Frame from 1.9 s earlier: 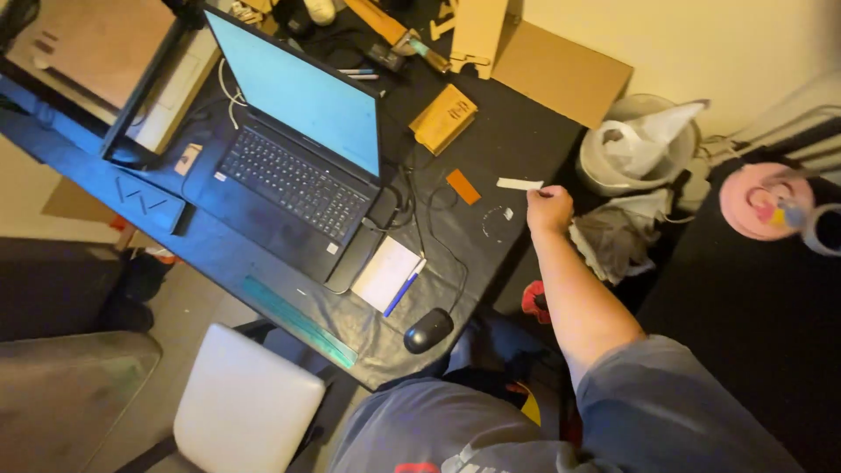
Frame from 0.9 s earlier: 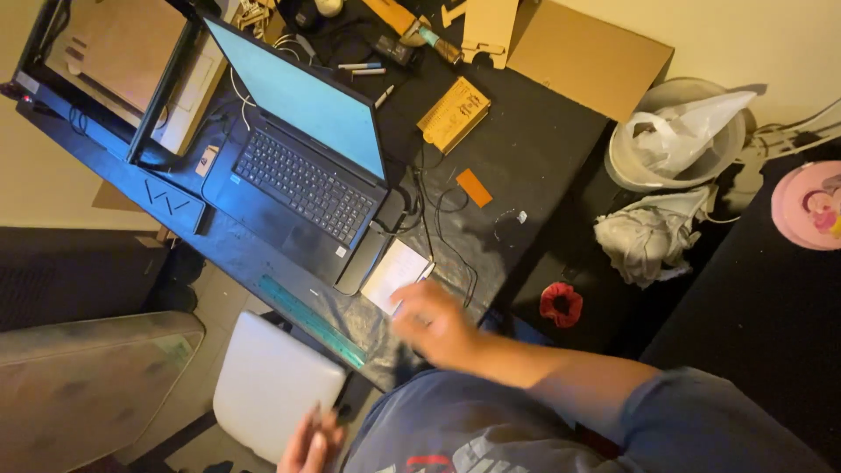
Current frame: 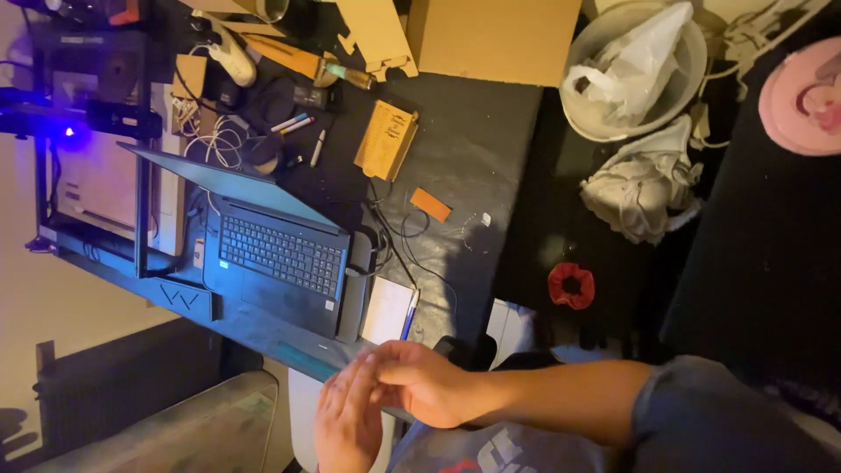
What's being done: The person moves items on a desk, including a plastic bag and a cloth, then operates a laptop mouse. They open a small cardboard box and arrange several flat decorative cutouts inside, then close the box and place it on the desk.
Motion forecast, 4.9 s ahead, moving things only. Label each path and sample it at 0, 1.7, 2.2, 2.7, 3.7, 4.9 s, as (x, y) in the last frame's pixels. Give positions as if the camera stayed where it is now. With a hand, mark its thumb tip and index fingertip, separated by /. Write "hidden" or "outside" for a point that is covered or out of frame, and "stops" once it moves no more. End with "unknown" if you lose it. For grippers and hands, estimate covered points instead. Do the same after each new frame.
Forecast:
white plastic bag: (633, 68) (639, 85) (632, 81) (639, 93) (507, 353) (528, 320)
right hand: (368, 368)/(367, 369) (679, 100)/(714, 75) (703, 54)/(747, 75) (776, 41)/outside (597, 422)/(624, 418) (553, 304)/(553, 294)

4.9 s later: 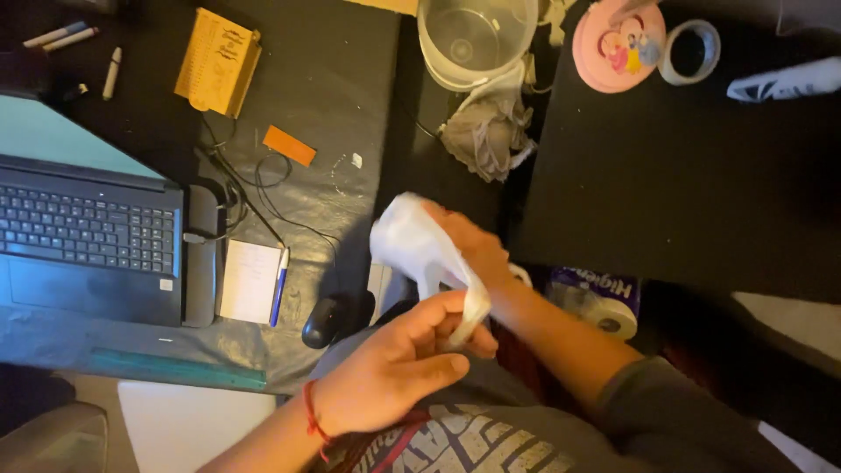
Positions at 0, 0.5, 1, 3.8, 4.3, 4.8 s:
white plastic bag: (420, 247) (510, 36) (477, 37) (484, 34) stops
bunch of markers: (72, 43) hidden hidden (15, 16) outside (267, 79)
left hand: (461, 358)/(479, 307) (259, 367)/(257, 333) outside/(249, 458) unknown
right hand: (439, 232)/(437, 225) outside outside (78, 38)/(91, 51) outside (262, 60)/(259, 45)

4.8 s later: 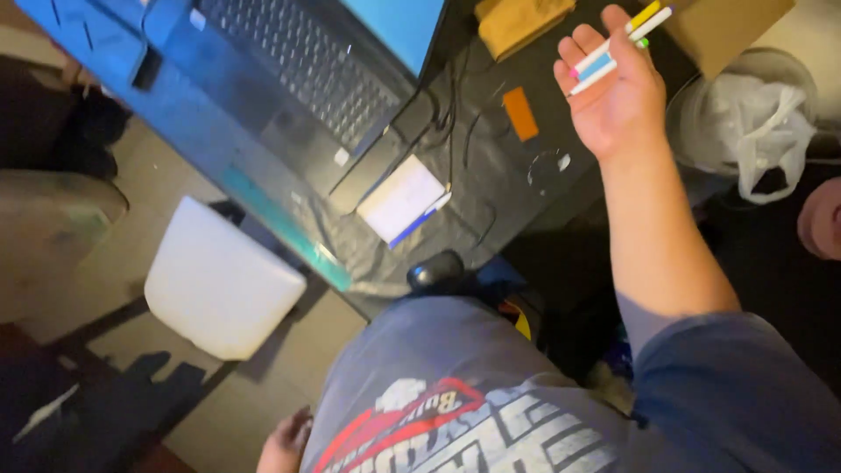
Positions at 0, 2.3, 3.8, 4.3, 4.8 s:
bunch of markers: (618, 53) outside outside hidden hidden
left hand: (309, 423)/(308, 411) (356, 418)/(362, 396) unknown
right hand: (619, 33)/(613, 16) outside outside unknown

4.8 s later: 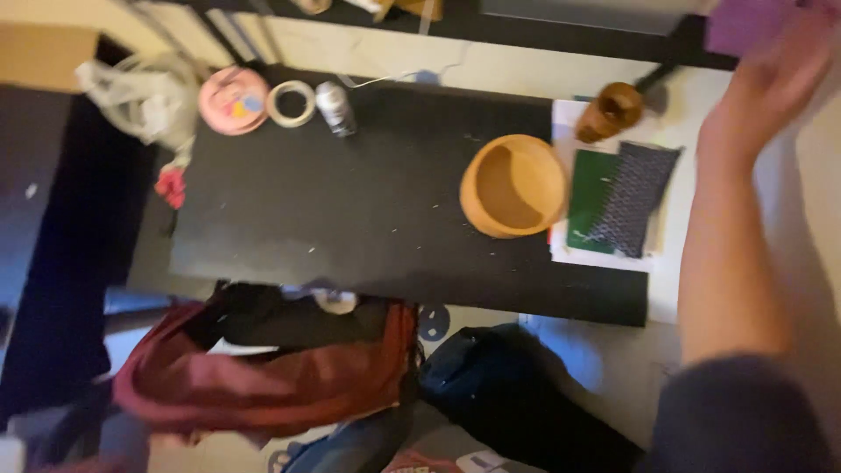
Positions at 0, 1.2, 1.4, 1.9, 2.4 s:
left hand: (87, 465)/(96, 449) outside outside outside outside
right hand: (758, 68)/(830, 27) outside outside outside outside

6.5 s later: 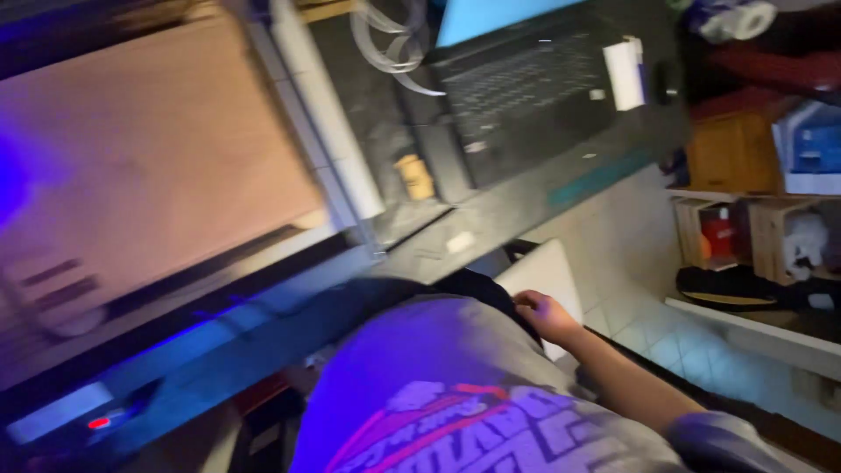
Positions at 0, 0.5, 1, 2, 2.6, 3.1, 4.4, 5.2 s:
right hand: (516, 308)/(511, 301) (644, 181)/(634, 179) (661, 100)/(680, 78) (662, 87)/(670, 69) (661, 88)/(669, 70) stops

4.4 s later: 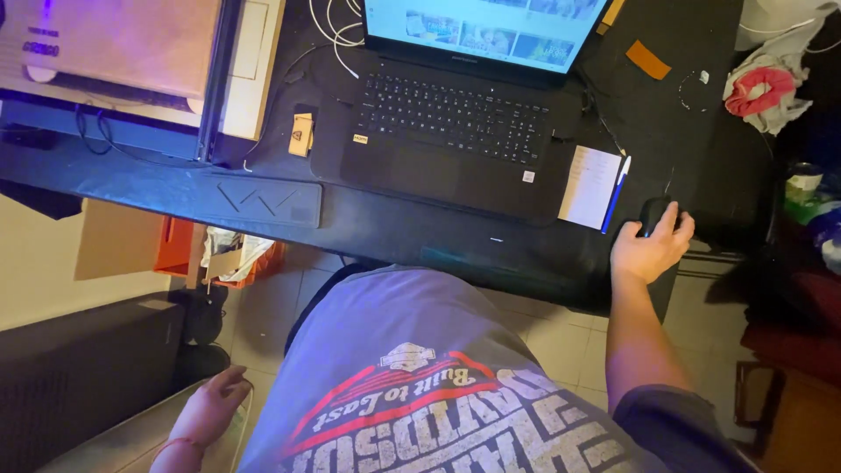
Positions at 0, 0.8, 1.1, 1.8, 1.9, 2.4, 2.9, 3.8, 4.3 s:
right hand: (642, 227)/(675, 205) (641, 227)/(668, 207) (643, 226)/(675, 210) (640, 220)/(657, 207) (639, 220)/(658, 206) (639, 222)/(665, 208) stops

